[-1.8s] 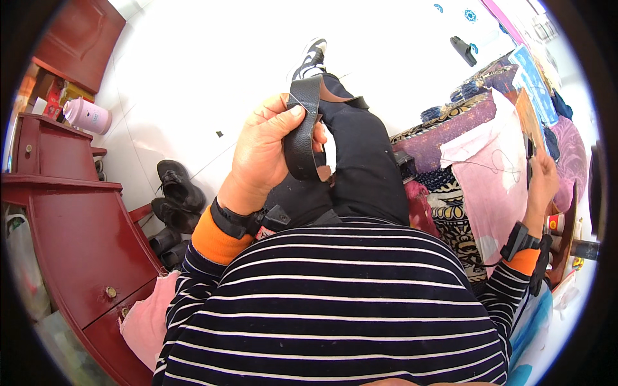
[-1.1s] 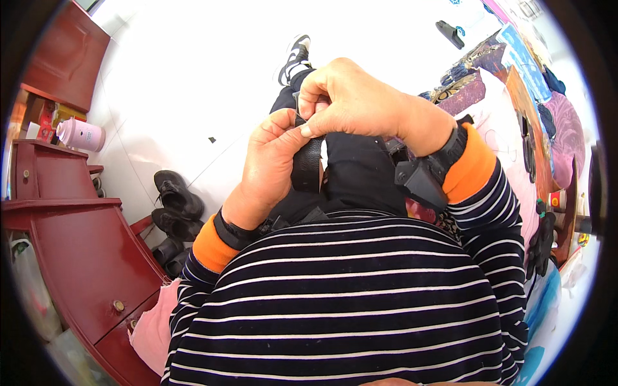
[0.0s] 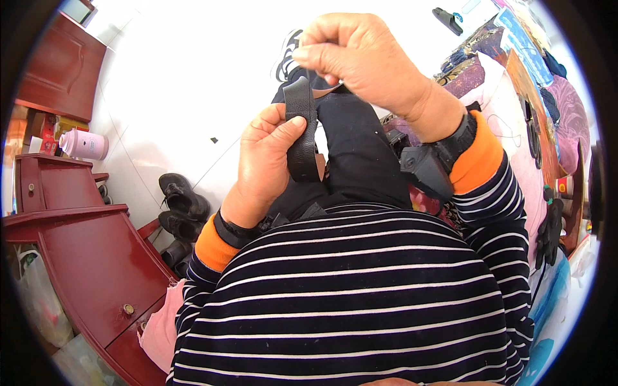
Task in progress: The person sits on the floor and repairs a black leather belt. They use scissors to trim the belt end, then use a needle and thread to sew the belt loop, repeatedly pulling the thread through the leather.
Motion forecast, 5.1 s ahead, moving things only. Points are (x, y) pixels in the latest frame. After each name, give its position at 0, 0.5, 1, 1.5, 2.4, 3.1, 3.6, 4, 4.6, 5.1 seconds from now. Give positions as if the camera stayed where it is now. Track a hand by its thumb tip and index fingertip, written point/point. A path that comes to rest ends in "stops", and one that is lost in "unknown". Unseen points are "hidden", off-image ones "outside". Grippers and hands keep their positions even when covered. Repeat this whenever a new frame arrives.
black leather belt: (300, 104) (302, 105) (305, 113) (303, 126) (296, 109) (307, 131) (310, 130) (317, 130) (307, 110) (294, 115)
sewing needle with black thread: (307, 69) (325, 35) (311, 69) (307, 87) (320, 69) (312, 79) (304, 73) (302, 81) (412, 30) (400, 47)
left hand: (299, 117)/(307, 109) (301, 117)/(307, 108) (305, 125)/(307, 101) (299, 117)/(301, 100) (294, 116)/(292, 87) (301, 116)/(305, 106) (304, 119)/(310, 105) (311, 123)/(318, 108) (295, 119)/(301, 103) (284, 113)/(294, 103)
right hand: (300, 58)/(302, 62) (326, 14)/(324, 26) (310, 49)/(312, 55) (306, 67)/(306, 75) (326, 55)/(321, 64) (318, 63)/(315, 66) (310, 75)/(307, 74) (306, 70)/(303, 71) (434, 8)/(426, 9) (402, 37)/(395, 35)

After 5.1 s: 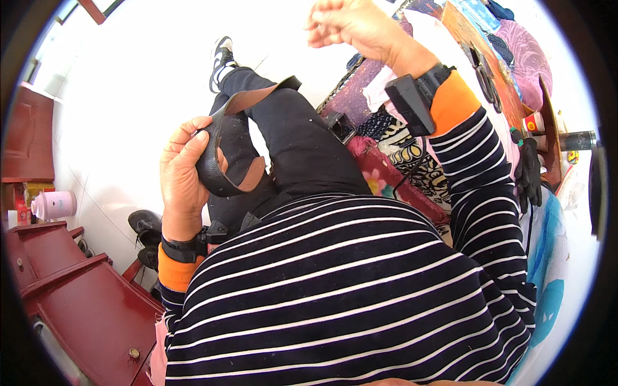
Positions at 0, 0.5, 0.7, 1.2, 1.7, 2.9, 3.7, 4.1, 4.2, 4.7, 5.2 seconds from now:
black leather belt: (212, 130) (197, 134) (197, 132) (198, 130) (198, 130) (197, 129) (196, 131) (195, 131) (193, 131) (180, 133) (174, 139)
sewing needle with black thread: (309, 27) (396, 94) (374, 155) (379, 107) (392, 109) (382, 114) (386, 123) (401, 128) (407, 131) (447, 135) (420, 170)
left hand: (202, 132)/(210, 119) (189, 133)/(196, 121) (190, 134)/(198, 123) (190, 133)/(196, 123) (188, 133)/(196, 122) (188, 133)/(196, 121) (188, 132)/(196, 121) (187, 133)/(195, 121) (185, 134)/(193, 121) (172, 134)/(181, 123) (161, 137)/(173, 127)
right hand: (309, 16)/(302, 17) (401, 95)/(398, 92) (381, 151)/(375, 150) (394, 110)/(388, 110) (415, 108)/(398, 103) (423, 101)/(401, 103) (397, 121)/(397, 109) (413, 132)/(403, 110) (420, 134)/(407, 110) (455, 137)/(448, 105) (430, 169)/(421, 143)

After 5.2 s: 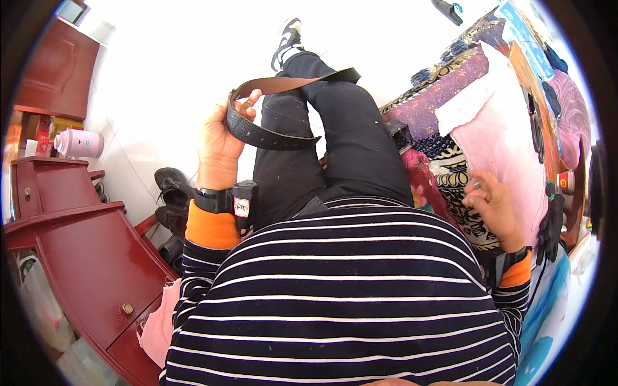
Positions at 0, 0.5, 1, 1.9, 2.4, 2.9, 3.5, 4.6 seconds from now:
black leather belt: (233, 104) (243, 100) (298, 101) (318, 112) (318, 112) (316, 111) (298, 107) (233, 103)
sewing needle with black thread: (464, 198) hidden hidden (343, 138) (400, 85) (470, 46) (346, 156) (497, 154)
left hand: (220, 99)/(235, 92) (234, 94)/(247, 79) (287, 113)/(290, 80) (313, 123)/(311, 93) (312, 122)/(309, 93) (311, 120)/(309, 93) (289, 108)/(295, 89) (227, 91)/(241, 73)
right hand: (472, 199)/(470, 172) (436, 205)/(432, 189) (437, 202)/(431, 198) (356, 138)/(355, 133) (423, 95)/(415, 80) (480, 49)/(481, 40) (355, 152)/(342, 137) (501, 156)/(499, 155)

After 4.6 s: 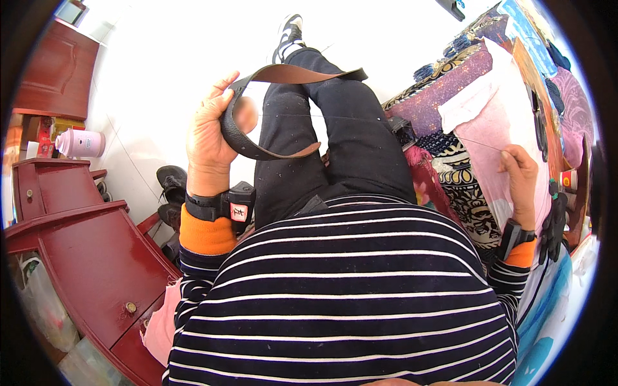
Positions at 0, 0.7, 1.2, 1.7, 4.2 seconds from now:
black leather belt: (233, 101) (269, 94) (288, 98) (294, 104) (298, 106)
sewing needle with black thread: (501, 152) (325, 113) (342, 97) (310, 115) hidden
left hand: (227, 89)/(241, 71) (260, 94)/(271, 73) (275, 101)/(283, 78) (282, 105)/(290, 83) (290, 107)/(298, 85)
right hand: (505, 153)/(502, 153) (329, 119)/(318, 99) (344, 99)/(339, 98) (316, 113)/(312, 114) (568, 83)/(568, 76)

